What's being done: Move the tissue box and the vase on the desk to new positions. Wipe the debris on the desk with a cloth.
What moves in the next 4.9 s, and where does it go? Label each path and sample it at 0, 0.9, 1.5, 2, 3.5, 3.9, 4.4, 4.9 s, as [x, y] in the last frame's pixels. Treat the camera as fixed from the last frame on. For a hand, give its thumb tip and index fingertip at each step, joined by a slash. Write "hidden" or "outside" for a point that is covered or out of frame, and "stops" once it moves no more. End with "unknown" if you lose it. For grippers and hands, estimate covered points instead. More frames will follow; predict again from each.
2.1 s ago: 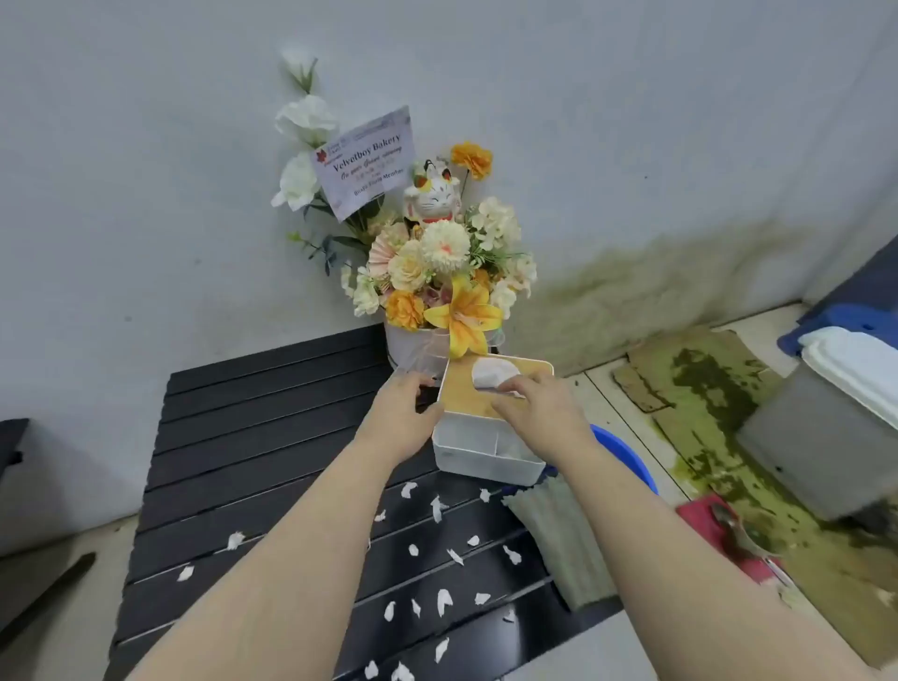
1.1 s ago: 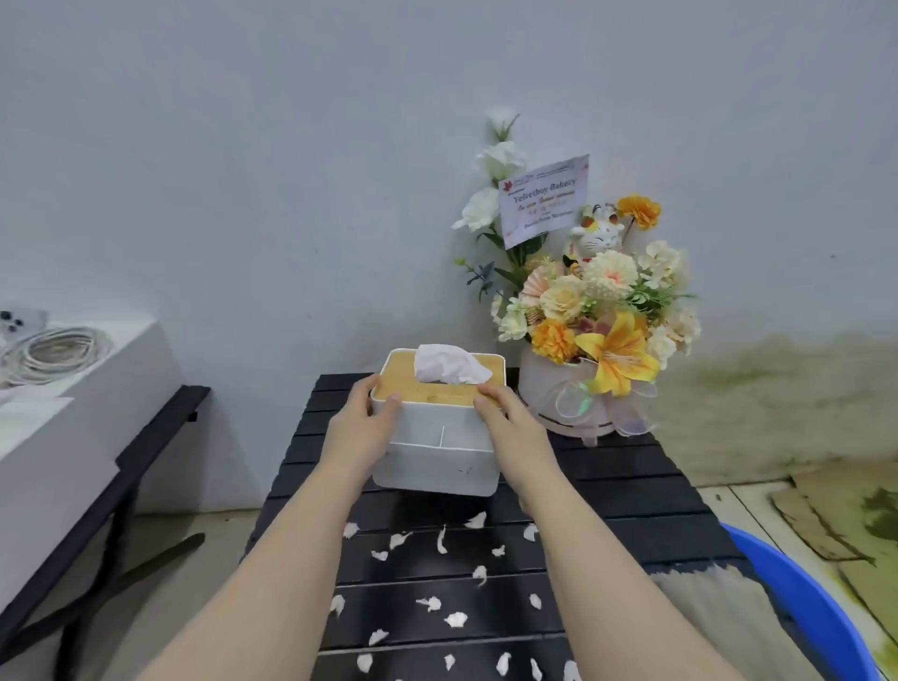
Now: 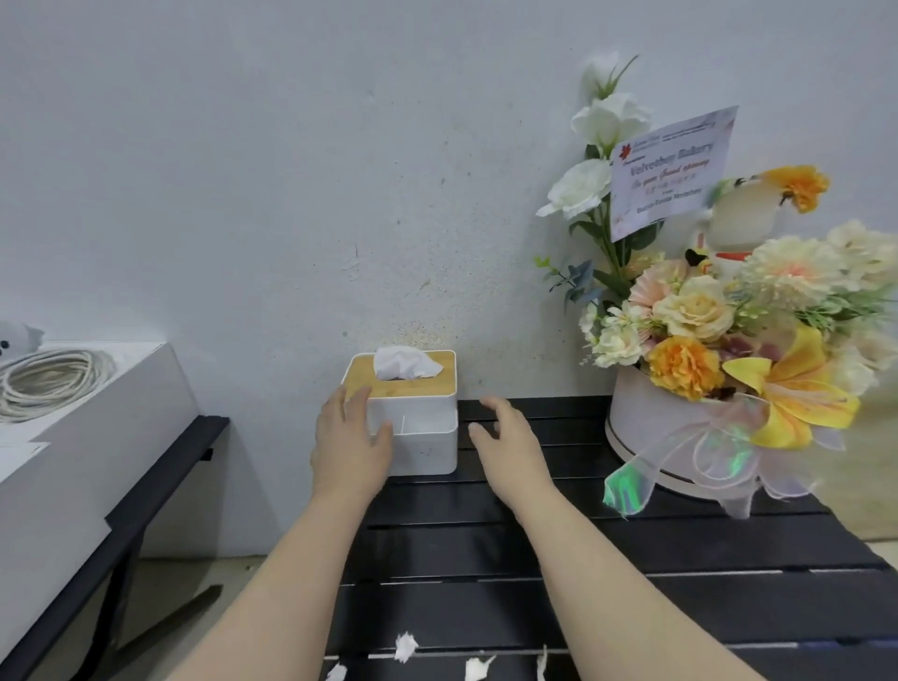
pink vase of flowers: [723, 344] [711, 350] [560, 358] [560, 364] [551, 357] stops
white paper scraps: [470, 666] [470, 666] [470, 666] [470, 666] [470, 666] [470, 666] outside outside
left hand: [382, 420]/[364, 388] [667, 374]/[634, 378] [514, 381]/[516, 375] [528, 444]/[486, 425] outside outside outside outside
right hand: [475, 418]/[477, 392] [785, 413]/[773, 399] [613, 411]/[620, 392] [634, 480]/[634, 451] outside outside outside outside

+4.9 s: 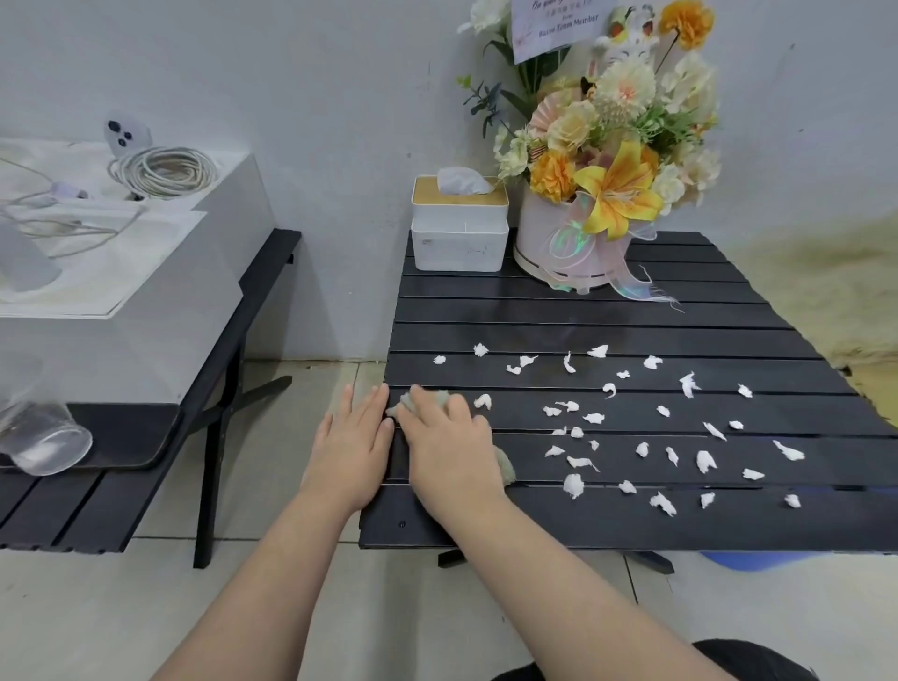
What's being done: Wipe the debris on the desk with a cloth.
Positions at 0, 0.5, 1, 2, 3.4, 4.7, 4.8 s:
grey-green cloth: [452, 428] [485, 417] [469, 375] [549, 375] [578, 463] [664, 365] [626, 347]
white paper scraps: [617, 425] [622, 421] [645, 422] [677, 410] [710, 423] [754, 416] [751, 418]
left hand: [386, 416]/[383, 381] [386, 417]/[384, 380] [406, 371]/[404, 341] [466, 419]/[457, 376] [502, 449]/[490, 404] [538, 370]/[528, 344] [538, 364]/[527, 333]
right hand: [411, 439]/[395, 404] [467, 422]/[445, 390] [445, 371]/[434, 343] [538, 371]/[523, 343] [564, 505]/[531, 463] [666, 389]/[654, 354] [618, 359]/[608, 321]

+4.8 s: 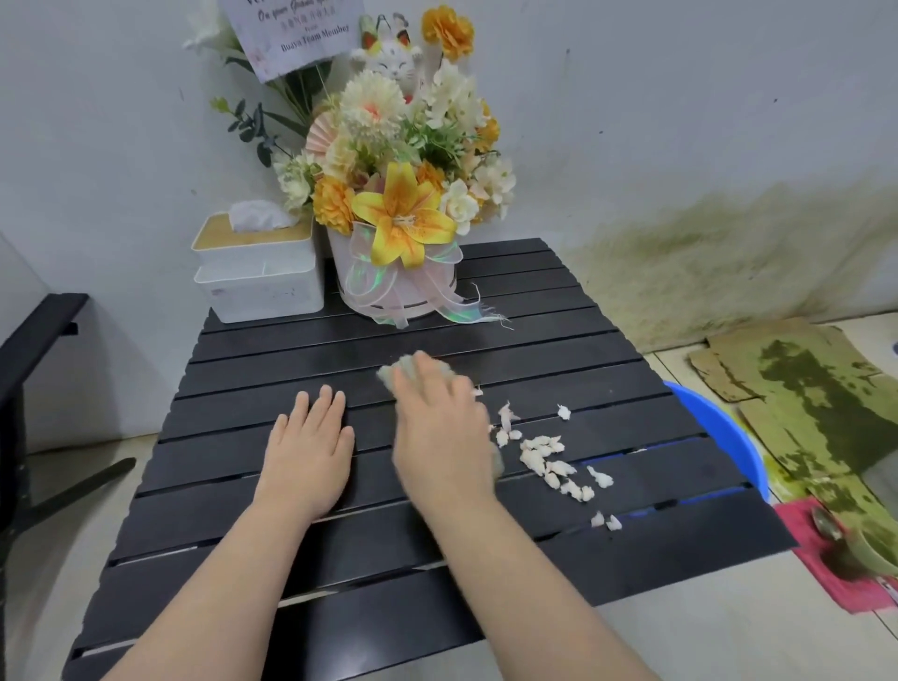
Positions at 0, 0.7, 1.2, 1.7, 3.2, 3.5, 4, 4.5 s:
grey-green cloth: [428, 390] [454, 400] [442, 371] [456, 387] [578, 505] [664, 457] [688, 464] [678, 430]
white paper scraps: [547, 456] [559, 444] [581, 434] [581, 434] [581, 434] [594, 401] stops
left hand: [343, 424]/[334, 386] [342, 421]/[334, 382] [342, 420]/[330, 382] [342, 422]/[330, 383] [492, 477]/[477, 431] [509, 470]/[491, 424] [509, 471]/[491, 424] [517, 403]/[502, 368]
right hand: [408, 411]/[395, 368] [442, 410]/[429, 376] [424, 384]/[416, 341] [440, 387]/[434, 351] [605, 536]/[552, 518] [662, 452]/[629, 426] [685, 462]/[648, 438] [683, 439]/[650, 427]

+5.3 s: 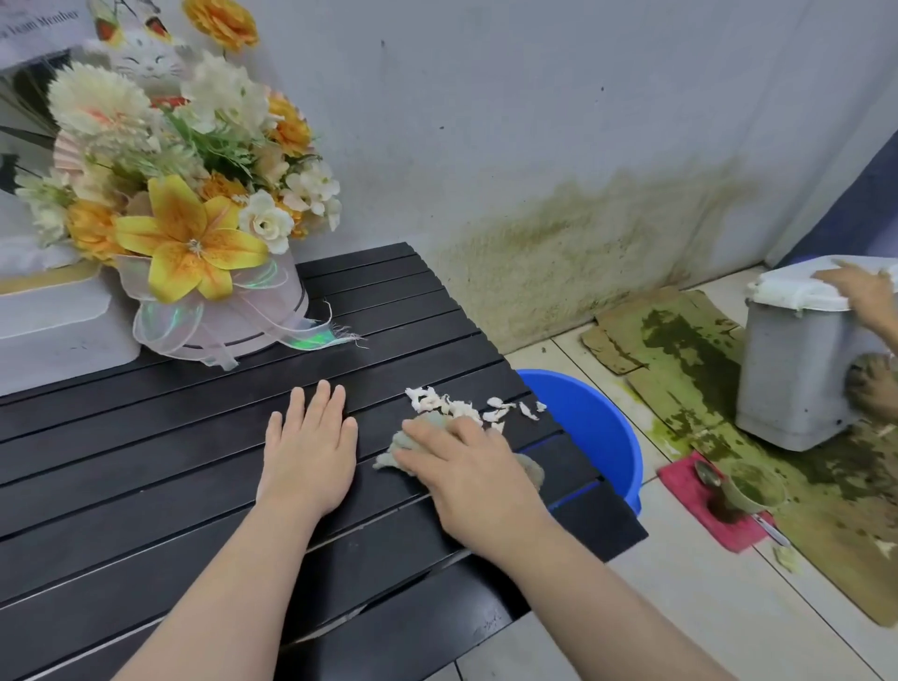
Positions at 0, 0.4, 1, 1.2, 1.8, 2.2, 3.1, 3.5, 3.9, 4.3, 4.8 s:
grey-green cloth: [446, 449] [480, 396] [434, 360] [428, 407] [481, 401] [544, 350] [551, 407] [536, 418] [599, 409] [563, 419] [534, 391]
white paper scraps: [466, 409] [425, 400] [515, 388] [520, 389] [491, 364] hidden hidden hidden hidden hidden hidden
left hand: [343, 417]/[334, 379] [344, 416]/[334, 379] [334, 405]/[325, 371] [332, 405]/[323, 371] [411, 428]/[394, 386] [409, 426]/[394, 383] [409, 425]/[393, 384] [409, 427]/[394, 384] [428, 448]/[421, 411] [444, 476]/[430, 426] [442, 475]/[429, 422]
right hand: [426, 483]/[396, 459] [477, 410]/[452, 390] [429, 365]/[411, 339] [409, 409]/[388, 385] [463, 407]/[436, 376] [543, 346]/[522, 317] [540, 376]/[521, 382] [522, 386]/[504, 394] [588, 370]/[569, 371] [540, 393]/[537, 388] [522, 377]/[507, 381]

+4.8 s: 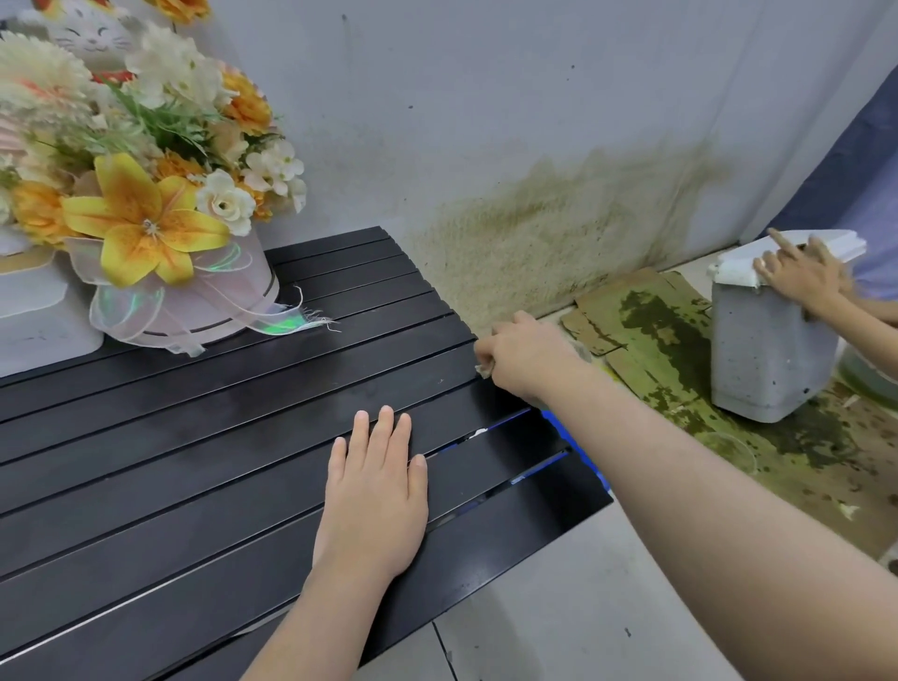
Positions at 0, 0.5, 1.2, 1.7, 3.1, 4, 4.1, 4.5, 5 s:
grey-green cloth: [505, 368] [506, 369] [511, 360] [567, 348] [514, 421] [496, 432] [494, 431] [498, 433] [512, 427]
left hand: [412, 450]/[400, 401] [413, 451]/[401, 401] [414, 451]/[401, 401] [413, 450]/[400, 401] [415, 449]/[400, 402] [407, 452]/[396, 402] [404, 453]/[394, 403] [383, 451]/[389, 409] [377, 474]/[362, 422]
right hand: [493, 354]/[479, 359] [500, 356]/[487, 363] [506, 351]/[489, 358] [524, 319]/[522, 319] [488, 415]/[472, 417] [464, 431]/[454, 434] [462, 429]/[456, 431] [468, 427]/[464, 430] [480, 461]/[464, 430]

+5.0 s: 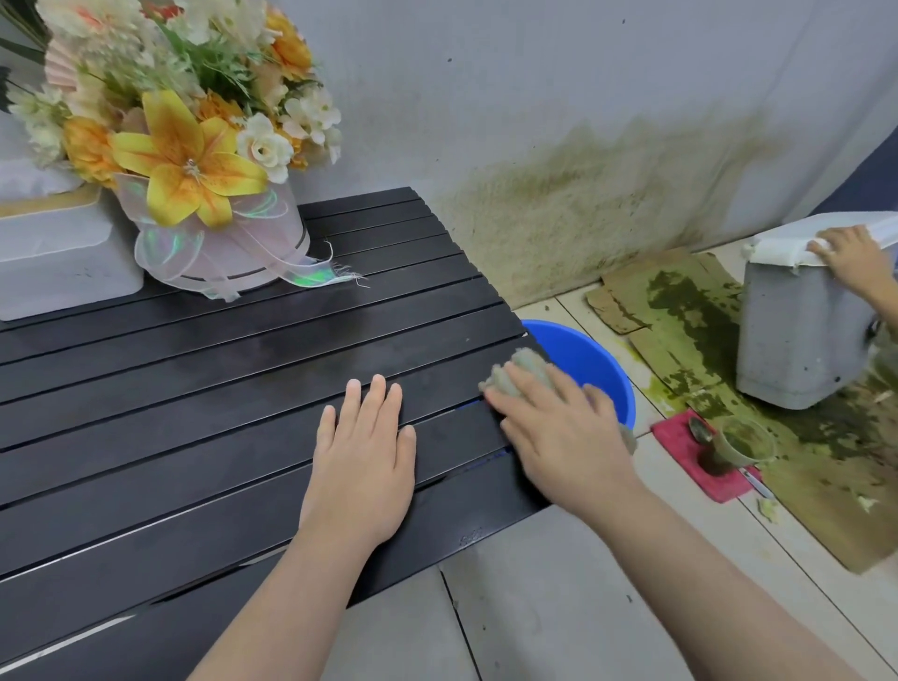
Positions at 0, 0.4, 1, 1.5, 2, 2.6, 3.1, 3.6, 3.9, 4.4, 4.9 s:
grey-green cloth: [536, 386] [498, 396] [507, 312] [501, 327] [541, 381] [447, 438] [170, 552] [157, 539] [251, 497] [246, 477] [151, 394]
left hand: [402, 421]/[389, 372] [401, 421]/[387, 371] [383, 388]/[370, 345] [380, 386]/[367, 342] [340, 469]/[322, 415] [311, 493]/[295, 433] outside outside outside outside outside
right hand: [502, 416]/[488, 387] [483, 419]/[462, 383] [497, 313]/[501, 286] [480, 337]/[484, 297] [529, 397]/[535, 354] [402, 458]/[410, 396] [109, 624]/[86, 563] [69, 615]/[77, 540] [177, 533]/[211, 465] [184, 510]/[213, 450] [94, 422]/[104, 379]

